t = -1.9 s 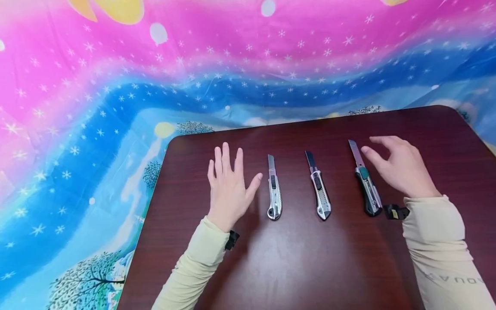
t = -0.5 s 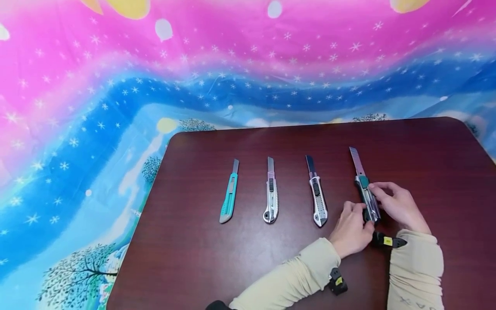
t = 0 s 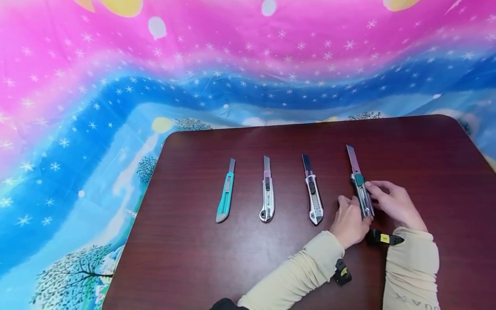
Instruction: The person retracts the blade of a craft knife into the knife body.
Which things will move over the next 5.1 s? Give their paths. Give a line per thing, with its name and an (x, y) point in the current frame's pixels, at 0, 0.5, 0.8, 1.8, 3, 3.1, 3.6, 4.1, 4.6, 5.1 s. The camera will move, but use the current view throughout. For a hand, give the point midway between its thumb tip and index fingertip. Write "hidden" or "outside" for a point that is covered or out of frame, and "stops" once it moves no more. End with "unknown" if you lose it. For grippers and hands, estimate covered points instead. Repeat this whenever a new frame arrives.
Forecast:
large green and black craft knife: (361, 189) (366, 188) (368, 187) (355, 202) (351, 201) (350, 202) (350, 201) (351, 201) (351, 208) (353, 209)
left hand: (368, 210) (370, 204) (372, 206) (360, 220) (362, 225) (360, 225) (357, 221) (358, 222) (360, 227) (361, 227)
right hand: (371, 183) (374, 183) (376, 181) (352, 186) (345, 187) (344, 187) (343, 187) (343, 187) (344, 193) (348, 194)

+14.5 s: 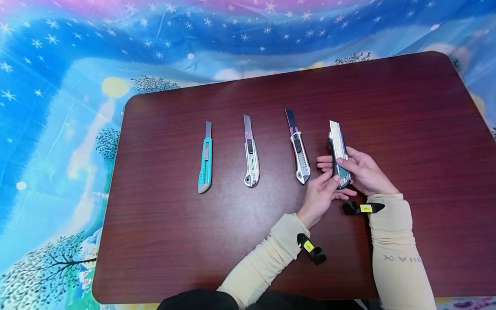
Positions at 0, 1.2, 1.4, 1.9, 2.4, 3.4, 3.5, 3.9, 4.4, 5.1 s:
large green and black craft knife: (339, 156) (340, 155) (340, 154) (341, 152) (344, 148) (351, 151) stops
left hand: (347, 173) (347, 171) (345, 170) (343, 172) (346, 175) (313, 165) (308, 162) (305, 163) (306, 166) (305, 160)
right hand: (337, 154) (339, 155) (340, 153) (341, 156) (346, 148) (353, 151) (353, 150) (353, 138) (306, 147) (301, 136)

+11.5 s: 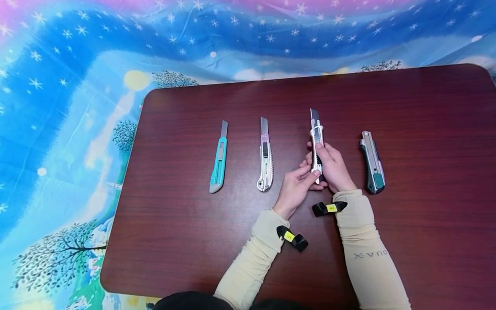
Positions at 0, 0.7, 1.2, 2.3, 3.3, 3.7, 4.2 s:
right hand: (316, 145) (314, 147) (313, 146) (312, 150) (319, 149) (322, 152) (324, 157)

